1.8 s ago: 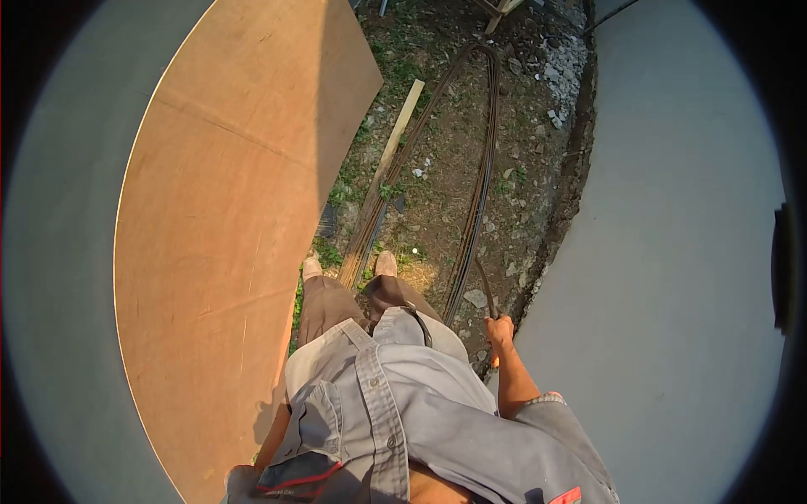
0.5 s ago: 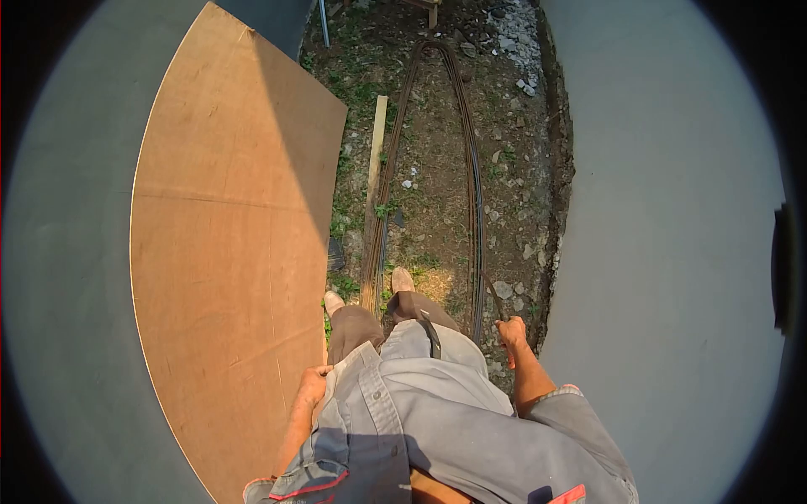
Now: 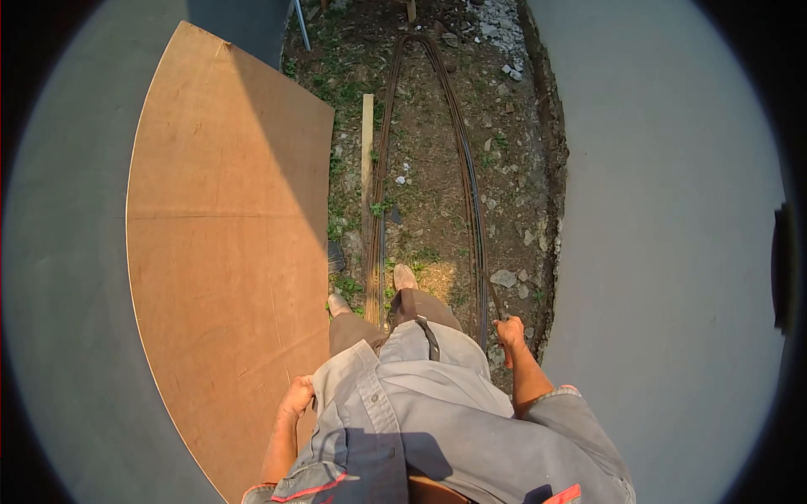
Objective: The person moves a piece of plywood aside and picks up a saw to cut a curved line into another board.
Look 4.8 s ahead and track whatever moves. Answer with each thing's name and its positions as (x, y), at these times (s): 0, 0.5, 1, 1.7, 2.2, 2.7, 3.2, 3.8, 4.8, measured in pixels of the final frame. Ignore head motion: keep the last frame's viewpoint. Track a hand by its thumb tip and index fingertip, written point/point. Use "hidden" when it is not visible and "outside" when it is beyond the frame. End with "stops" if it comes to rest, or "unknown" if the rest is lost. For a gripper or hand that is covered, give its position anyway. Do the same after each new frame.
large plywood sheet: (235, 239) (235, 239) (235, 239) (235, 239) (235, 239) (235, 239) (235, 239) (185, 277) (205, 208)
curved hand saw with orange handle: (499, 312) (497, 289) (493, 291) (498, 282) (496, 315) (490, 284) (485, 273) (446, 280) (264, 221)
left hand: (324, 381)/(327, 384) (193, 387)/(294, 380) (105, 460)/(259, 469) (73, 443)/(258, 380) unknown
right hand: (495, 321)/(501, 327) (494, 304)/(503, 309) (495, 316)/(504, 320) (496, 308)/(504, 310) (491, 323)/(499, 331) (486, 300)/(499, 297) (487, 290)/(494, 294) (448, 298)/(459, 296) (276, 263)/(283, 237)

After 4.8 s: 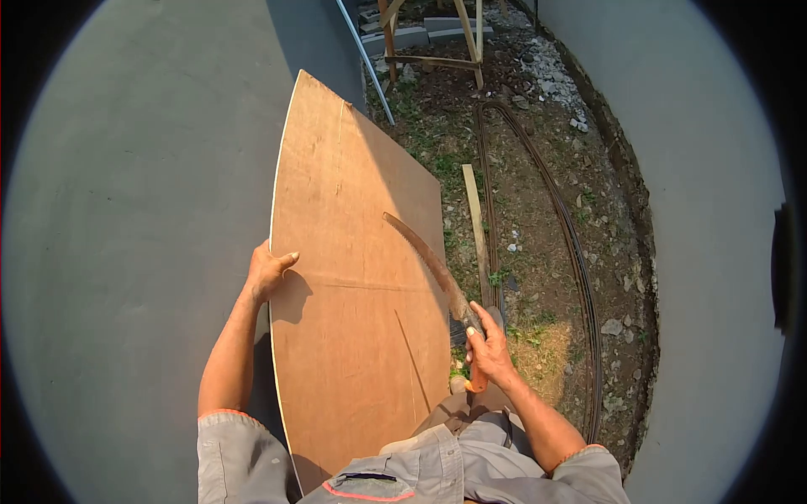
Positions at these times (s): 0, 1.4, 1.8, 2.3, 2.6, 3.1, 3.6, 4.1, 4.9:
large plywood sheet: (363, 277) (339, 275) (340, 274) (336, 276) (342, 277) (339, 277) (340, 280) (347, 280) (339, 280)
curved hand saw with orange handle: (450, 290) (363, 254) (362, 259) (349, 234) (364, 260) (350, 237) (356, 265) (371, 286) (353, 270)
right hand: (469, 332)/(471, 304) (371, 275)/(377, 250) (368, 283)/(377, 256) (352, 251)/(360, 230) (369, 282)/(377, 257) (354, 258)/(361, 233) (358, 295)/(368, 268) (375, 320)/(387, 291) (357, 295)/(366, 268)

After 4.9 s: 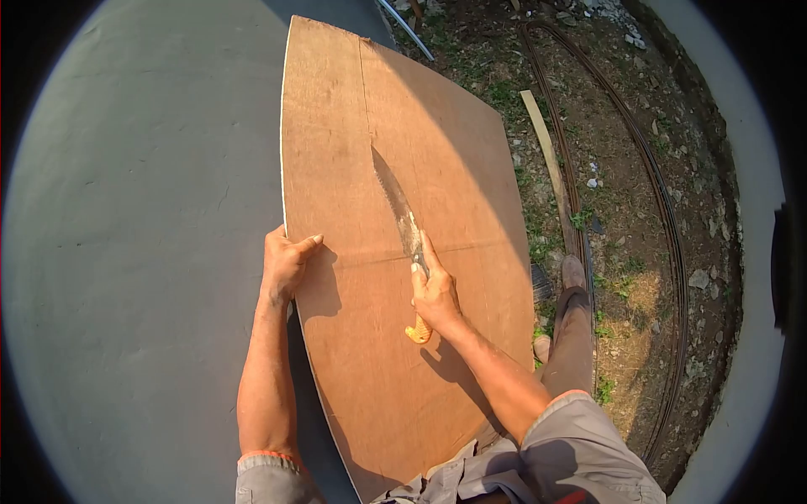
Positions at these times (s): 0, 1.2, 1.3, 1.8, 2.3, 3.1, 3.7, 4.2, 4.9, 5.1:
curved hand saw with orange handle: (410, 237) (411, 242) (437, 274) (432, 261) (405, 234) (405, 234) (438, 276) (455, 294) (422, 273) (436, 290)
right hand: (419, 269)/(426, 233) (418, 273)/(425, 234) (445, 312)/(455, 272) (434, 290)/(440, 251) (413, 268)/(419, 235) (413, 264)/(419, 225) (455, 316)/(459, 276) (465, 336)/(470, 293) (431, 311)/(439, 272) (448, 331)/(455, 291)

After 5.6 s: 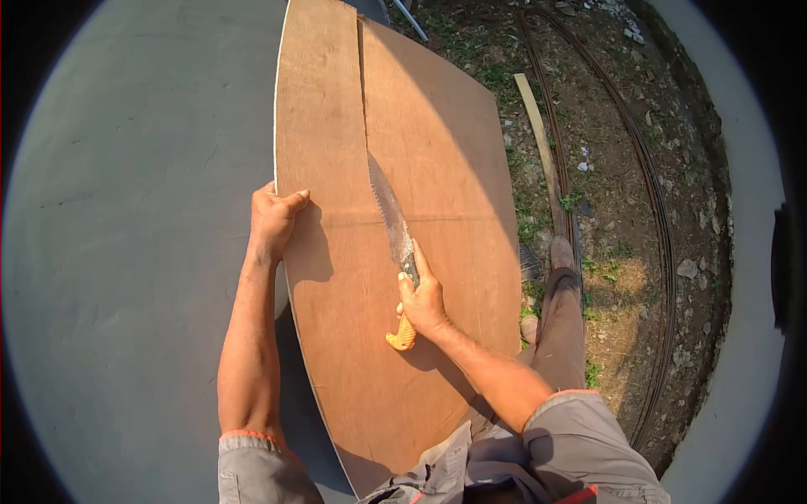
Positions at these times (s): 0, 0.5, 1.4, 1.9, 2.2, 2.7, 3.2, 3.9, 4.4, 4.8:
large plywood sheet: (388, 222) (387, 219) (396, 245) (396, 248) (395, 247) (394, 243) (392, 243) (397, 248) stops
curved hand saw with orange handle: (400, 242) (408, 234) (436, 286) (433, 290) (424, 277) (439, 294) (421, 276) (455, 311) (447, 307) (447, 309)
left hand: (306, 191)/(305, 187) (303, 197)/(301, 194) (314, 227)/(312, 220) stops
right hand: (400, 279)/(413, 243) (416, 263)/(423, 227) (444, 328)/(453, 286) (437, 318)/(449, 276) (430, 313)/(442, 270) (449, 333)/(464, 291) (427, 310)/(437, 267) (457, 344)/(471, 304) (460, 347)/(472, 305) (453, 340)/(464, 298)

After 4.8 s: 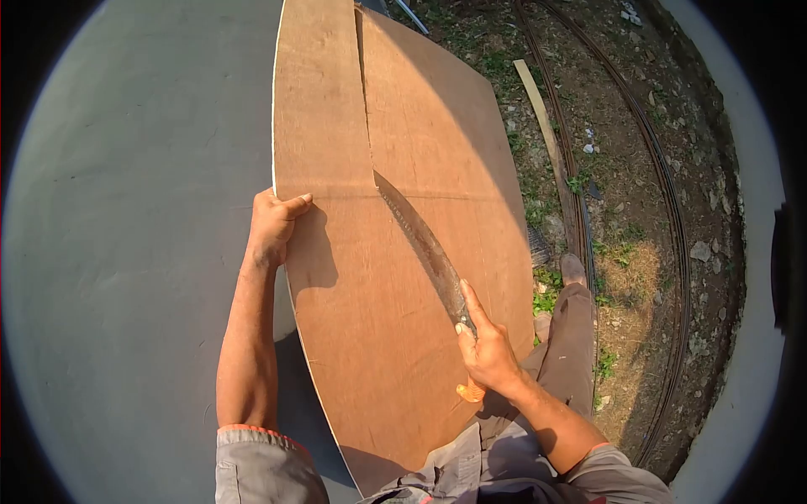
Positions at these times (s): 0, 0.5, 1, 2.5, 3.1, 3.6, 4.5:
large plywood sheet: (393, 219) (403, 207) (406, 209) (411, 209) (407, 212) (411, 213) (390, 213)
curved hand saw with orange handle: (445, 277) (400, 222) (405, 234) (437, 274) (410, 252) (407, 248) (417, 223)
left hand: (308, 201)/(307, 194) (312, 194)/(310, 187) (308, 197)/(307, 190) (313, 194)/(313, 187) (309, 196)/(308, 190) (311, 194)/(310, 193) (319, 262)/(316, 252)
right hand: (453, 311)/(462, 264) (402, 241)/(412, 201) (415, 262)/(417, 219) (447, 309)/(452, 259) (414, 278)/(420, 234) (412, 270)/(420, 226) (424, 242)/(427, 198)

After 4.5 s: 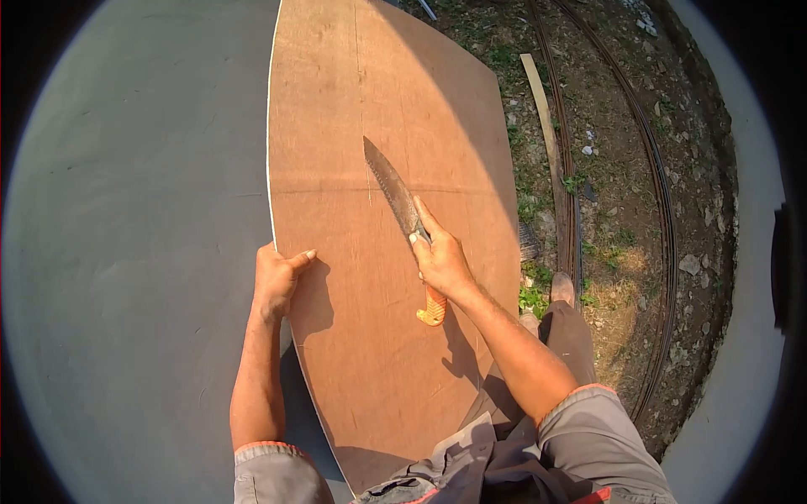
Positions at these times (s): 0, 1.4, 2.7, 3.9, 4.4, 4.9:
large plywood sheet: (383, 208) (420, 224) (423, 236) (417, 244) (419, 246) (427, 252)
curved hand saw with orange handle: (409, 219) (422, 293) (413, 297) (417, 298) (410, 290) (410, 294)
left hand: (312, 253)/(309, 242) (318, 249)/(317, 237) (317, 245)/(316, 236) (323, 277)/(318, 264) stops
right hand: (415, 238)/(420, 195) (426, 323)/(436, 280) (412, 325)/(427, 281) (422, 318)/(431, 281) (415, 315)/(426, 277) (416, 322)/(427, 283)

